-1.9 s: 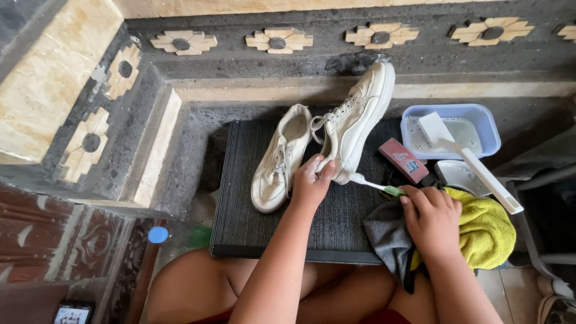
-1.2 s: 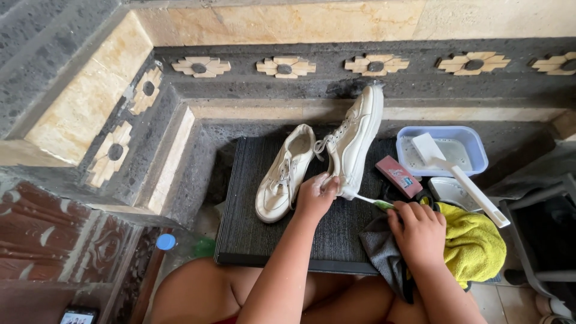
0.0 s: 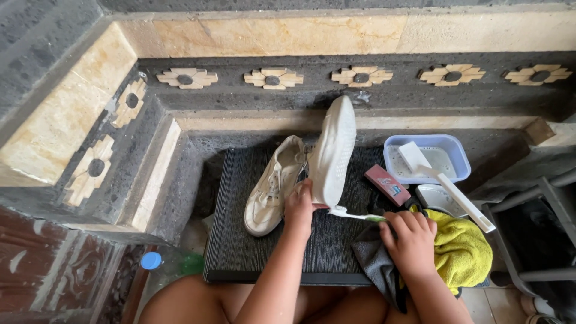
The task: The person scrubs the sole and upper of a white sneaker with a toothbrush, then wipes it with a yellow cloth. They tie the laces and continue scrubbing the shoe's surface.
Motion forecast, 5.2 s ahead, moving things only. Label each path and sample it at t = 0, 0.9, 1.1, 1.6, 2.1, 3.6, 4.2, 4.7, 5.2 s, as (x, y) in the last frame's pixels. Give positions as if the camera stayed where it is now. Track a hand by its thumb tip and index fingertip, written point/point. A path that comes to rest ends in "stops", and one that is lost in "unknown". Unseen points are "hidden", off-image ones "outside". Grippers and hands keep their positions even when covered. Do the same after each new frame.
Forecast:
white sneaker: (331, 155) (323, 187) (322, 188) (322, 187) (330, 182) (344, 181) (335, 185) (342, 179) (352, 189)
green and white toothbrush: (371, 218) (350, 221) (350, 211) (362, 191) (335, 208) (365, 210) hidden hidden (384, 188)
left hand: (308, 180)/(317, 185) (312, 205)/(319, 221) (322, 211)/(316, 224) (312, 212)/(310, 226) (314, 212)/(313, 228) (325, 198)/(343, 199) (336, 219)/(298, 198) (350, 199)/(320, 184) (350, 200)/(330, 193)
right hand: (382, 223)/(386, 218) (353, 238)/(354, 229) (353, 228)/(353, 224) (367, 206)/(366, 208) (345, 227)/(344, 218) (379, 241)/(372, 212) (368, 219)/(355, 198) (374, 222)/(377, 232) (389, 209)/(383, 199)

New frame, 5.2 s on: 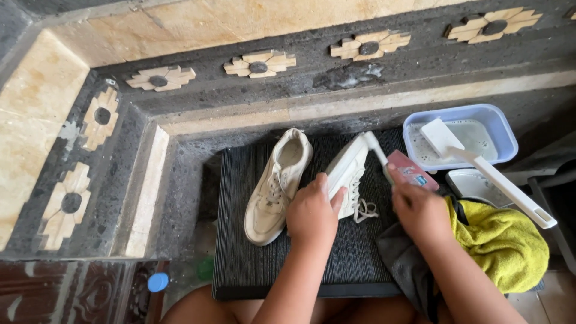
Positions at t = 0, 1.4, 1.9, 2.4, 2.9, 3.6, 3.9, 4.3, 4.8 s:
white sneaker: (347, 176) (341, 184) (332, 189) (336, 152) (336, 157) (321, 163) (321, 164) (324, 163) (329, 160)
green and white toothbrush: (387, 168) (376, 174) (370, 171) (377, 165) (352, 182) (340, 182) (334, 181) (353, 181) (360, 180)
left hand: (346, 188)/(323, 183) (339, 153)/(337, 148) (354, 160)/(327, 141) (310, 139)/(320, 111) (315, 120)/(310, 131) (289, 141)/(287, 147) (291, 145)/(288, 151) (292, 150)/(289, 156) (302, 147)/(277, 125)
right hand: (394, 192)/(386, 182) (387, 192)/(380, 169) (376, 195)/(375, 169) (380, 200)/(386, 163) (352, 209)/(357, 174) (349, 218)/(346, 186) (342, 217)/(340, 186) (356, 199)/(354, 177) (372, 205)/(368, 177)

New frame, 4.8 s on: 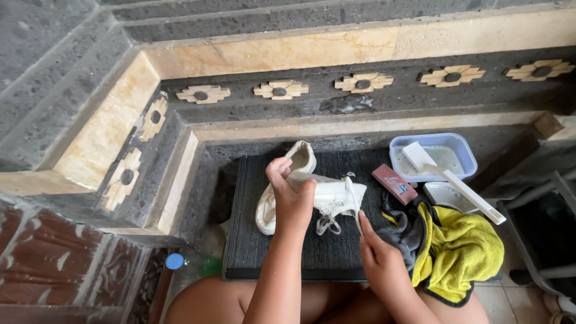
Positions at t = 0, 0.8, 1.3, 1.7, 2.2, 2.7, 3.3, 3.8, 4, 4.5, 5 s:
white sneaker: (331, 195) (331, 186) (353, 180) (360, 182) (359, 183) (362, 185) (364, 181) (349, 183) (349, 183) (347, 187) (354, 148)
green and white toothbrush: (357, 216) (375, 210) (363, 213) (368, 223) (370, 211) (370, 196) (374, 196) (359, 200) (360, 215) (368, 212) (424, 194)
left hand: (308, 182)/(287, 162) (317, 176)/(286, 165) (338, 169)/(343, 150) (342, 156)/(350, 144) (338, 150)/(345, 140) (339, 153)/(353, 142) (349, 155)/(363, 143) (323, 144)/(332, 131) (326, 143)/(335, 130) (318, 127)/(321, 122) (374, 164)/(359, 141)
right hand: (367, 240)/(364, 214) (377, 228)/(377, 208) (361, 243)/(362, 213) (366, 242)/(362, 222) (365, 240)/(362, 205) (368, 221)/(365, 199) (373, 221)/(371, 197) (360, 228)/(359, 204) (361, 231)/(360, 213) (367, 232)/(369, 211) (423, 222)/(422, 198)

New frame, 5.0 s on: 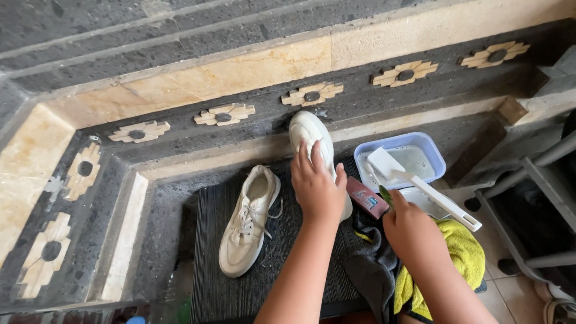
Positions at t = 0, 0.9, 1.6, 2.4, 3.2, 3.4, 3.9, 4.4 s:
white sneaker: (315, 151) (325, 186) (319, 214) (312, 207) (329, 210) (329, 200) (330, 199) (335, 195)
green and white toothbrush: (384, 193) (377, 209) stops
yellow and gray cloth: (378, 270) (378, 270) (355, 263) (367, 260) (363, 287) (349, 290) (360, 278) (368, 276)
left hand: (338, 164)/(318, 143) (322, 217)/(317, 213) (308, 227)/(299, 226) (293, 221)/(302, 225) (315, 239)/(322, 219) (318, 229)/(320, 229) (317, 233)/(330, 227) (321, 235)/(331, 222)
right hand: (393, 215)/(392, 190) (393, 239)/(397, 238) (397, 241)/(397, 227) (413, 232)/(403, 238) (369, 275)/(371, 240) (322, 277)/(315, 244) (321, 249)/(318, 221) (331, 215)/(335, 191)

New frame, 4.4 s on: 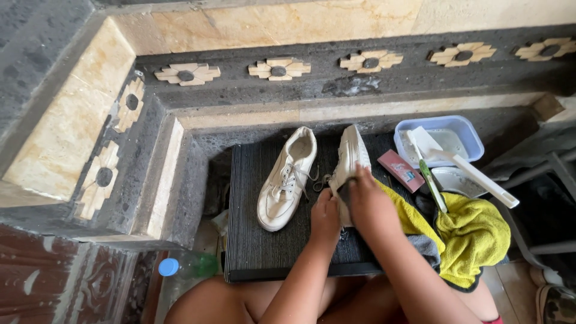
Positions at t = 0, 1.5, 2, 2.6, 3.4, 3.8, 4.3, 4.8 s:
white sneaker: (350, 167) (352, 177) (351, 173) (353, 178) (352, 185) (351, 182) stops
yellow and gray cloth: (410, 221) (382, 183) (376, 202) (403, 198) (408, 190) stops
left hand: (332, 202)/(341, 192) (340, 203)/(341, 200) (339, 201)/(340, 198) (343, 201)/(348, 190) (351, 195)/(352, 185) stops
right hand: (349, 182)/(354, 160) (363, 177)/(357, 174) (367, 203)/(360, 196) (376, 206)/(388, 209) (366, 186)/(361, 190) (365, 189)/(374, 186) (365, 190)/(370, 187) (366, 192)/(364, 188)

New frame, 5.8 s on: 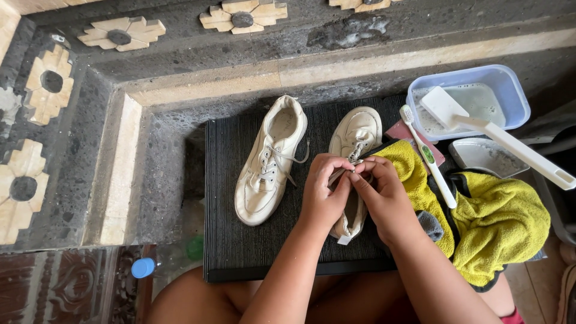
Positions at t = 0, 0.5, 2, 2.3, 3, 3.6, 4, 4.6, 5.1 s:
white sneaker: (355, 157) (355, 156) (350, 157) (350, 157) (353, 158) (351, 155) (334, 137) (337, 146) (325, 151)
yellow and gray cloth: (425, 196) (425, 196) (425, 196) (425, 196) (425, 196) (418, 180) (455, 199) (393, 182) (394, 191)
left hand: (348, 172)/(351, 170) (348, 171)/(351, 167) (350, 174)/(350, 178) (350, 172)/(347, 179) (349, 175)/(350, 176) (375, 210)/(353, 187) (306, 151)/(312, 152) (310, 161)/(321, 172) (350, 201)/(313, 158)
right hand: (354, 174)/(353, 173) (358, 172)/(355, 172) (364, 174)/(361, 174) (363, 182)/(356, 180) (367, 177)/(359, 168) (371, 184)/(387, 176) (480, 185)/(468, 164) (322, 147)/(323, 113) (333, 126)/(331, 115)

